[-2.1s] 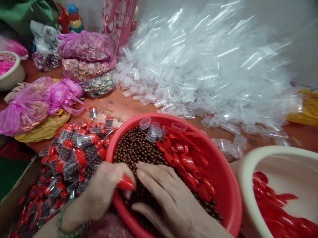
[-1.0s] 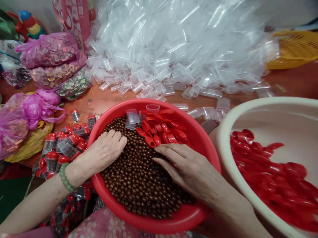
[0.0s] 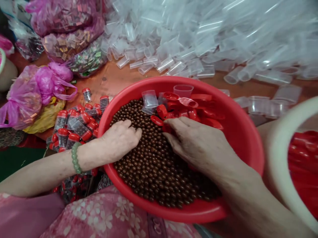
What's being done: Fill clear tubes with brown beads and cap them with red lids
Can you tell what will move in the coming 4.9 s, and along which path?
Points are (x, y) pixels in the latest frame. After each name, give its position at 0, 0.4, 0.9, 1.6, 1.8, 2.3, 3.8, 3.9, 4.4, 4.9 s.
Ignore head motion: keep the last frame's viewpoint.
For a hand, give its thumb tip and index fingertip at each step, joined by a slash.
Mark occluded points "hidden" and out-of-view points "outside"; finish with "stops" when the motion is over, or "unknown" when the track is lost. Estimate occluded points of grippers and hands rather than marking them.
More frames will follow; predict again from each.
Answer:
clear plastic tube: hidden hidden (142, 152) (138, 154) (141, 152) (142, 151) (130, 146) (127, 147) (131, 151) (130, 154)
red plastic lid: hidden hidden (191, 139) (189, 163) (198, 166) (199, 154) (179, 141) (182, 137) (185, 135) (175, 139)
left hand: (133, 138)/(139, 134) (142, 157)/(165, 142) (153, 157)/(164, 140) (151, 166)/(159, 142) (151, 162)/(159, 130) (154, 156)/(166, 134) (154, 154)/(155, 140) (155, 157)/(157, 141) (169, 166)/(165, 154) (170, 166)/(161, 153)
right hand: (167, 132)/(167, 130) (167, 131)/(163, 125) (179, 141)/(185, 121) (179, 166)/(174, 159) (183, 164)/(181, 161) (186, 156)/(191, 142) (171, 144)/(177, 138) (179, 138)/(188, 132) (178, 138)/(185, 122) (171, 145)/(178, 128)

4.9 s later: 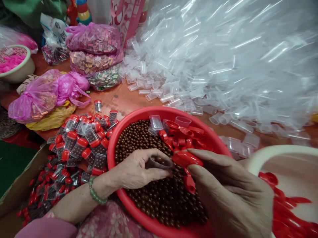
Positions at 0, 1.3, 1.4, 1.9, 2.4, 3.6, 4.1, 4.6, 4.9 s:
clear plastic tube: (158, 164) (156, 162) (156, 162) (156, 163) (157, 164) (149, 163) (146, 168) (132, 173) (86, 126)
red plastic lid: (187, 159) (164, 150) (161, 151) (178, 148) (161, 151) (154, 155) (149, 158) (134, 166) hidden
left hand: (184, 181)/(173, 169) (169, 179)/(171, 168) (170, 178)/(171, 169) (160, 185)/(175, 164) (170, 179)/(175, 173) (163, 168)/(162, 174) (147, 142)/(153, 164) (134, 156)/(138, 174) (92, 126)/(90, 122)
right hand: (184, 163)/(190, 151) (164, 150)/(162, 142) (164, 152)/(162, 143) (177, 149)/(178, 140) (162, 153)/(158, 145) (146, 169)/(151, 146) (143, 172)/(144, 148) (140, 175)/(133, 157) (164, 135)/(164, 132)

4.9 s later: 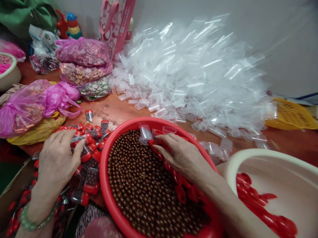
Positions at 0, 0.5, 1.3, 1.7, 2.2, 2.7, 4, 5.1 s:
clear plastic tube: (146, 132) hidden hidden hidden hidden (148, 172) (157, 176) (158, 179)
red plastic lid: hidden hidden (153, 152) (152, 151) (151, 152) hidden (183, 167) (171, 167)
left hand: (83, 141)/(81, 136) (155, 132)/(144, 133) (126, 159)/(126, 155) (128, 156)/(126, 158) (137, 171)/(141, 175) (147, 185)/(154, 172) (160, 193)/(165, 172) (163, 201)/(169, 180)
right hand: (154, 146)/(154, 142) (154, 146)/(150, 144) (154, 154)/(150, 153) stops

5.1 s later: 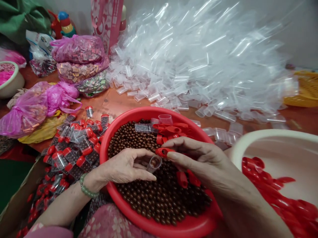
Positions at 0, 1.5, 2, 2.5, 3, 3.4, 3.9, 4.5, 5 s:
clear plastic tube: (154, 165) (140, 163) (138, 159) (140, 157) (144, 157) (145, 160) (138, 156) (138, 154) (135, 154)
red plastic lid: (165, 152) (146, 156) (141, 150) (144, 146) (148, 148) (149, 151) (141, 148) (139, 146) (136, 146)
left hand: (159, 183)/(165, 165) (146, 146)/(149, 163) (130, 133)/(158, 158) (144, 144)/(153, 161) (155, 164)/(161, 158) (151, 162)/(151, 163) (153, 156)/(155, 159) (150, 153)/(157, 156) (149, 154)/(148, 159)
right hand: (165, 153)/(161, 150) (155, 158)/(157, 149) (138, 163)/(138, 142) (148, 146)/(145, 140) (151, 150)/(148, 142) (149, 156)/(147, 149) (135, 163)/(140, 143) (133, 161)/(134, 138) (131, 163)/(132, 139)

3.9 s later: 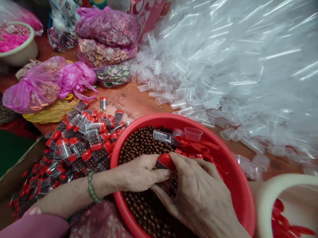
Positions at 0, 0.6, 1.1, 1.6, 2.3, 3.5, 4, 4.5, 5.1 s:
clear plastic tube: (162, 169) (161, 166) (158, 166) (163, 167) (176, 185) (173, 177) (156, 173) (160, 171) hidden
red plastic lid: (166, 161) (165, 158) (162, 157) (168, 158) (183, 168) (179, 164) (159, 160) (165, 160) (166, 175)
left hand: (191, 178)/(182, 178) (187, 174)/(186, 176) (187, 176)/(172, 175) (183, 178)/(182, 180) (194, 193)/(205, 190) (181, 153)/(193, 180) (156, 147)/(162, 168) (161, 144)/(171, 173) (186, 176)/(174, 189)
right hand: (153, 175)/(165, 154) (152, 172)/(164, 147) (148, 173)/(159, 148) (161, 173)/(166, 151) (160, 198)/(179, 153) (162, 170)/(181, 153) (149, 176)/(158, 151) (149, 171)/(156, 151) (184, 163)/(152, 159)

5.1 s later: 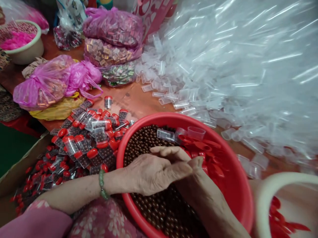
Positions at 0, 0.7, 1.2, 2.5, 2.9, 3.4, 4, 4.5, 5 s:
clear plastic tube: hidden hidden hidden hidden hidden hidden (162, 178) (162, 181) (165, 171)
red plastic lid: (172, 171) (172, 187) (177, 187) (180, 187) (181, 189) (180, 187) (174, 178) (170, 180) (172, 168)
left hand: (193, 170)/(180, 184) (158, 190)/(162, 185) (163, 187)/(174, 175) unknown
right hand: (191, 159)/(158, 155) (162, 155)/(149, 152) (180, 150)/(151, 151) (172, 162)/(150, 159) (182, 156)/(153, 153) (188, 152)/(156, 151) (172, 182)/(163, 174) (170, 183)/(157, 167) (171, 182)/(166, 156)

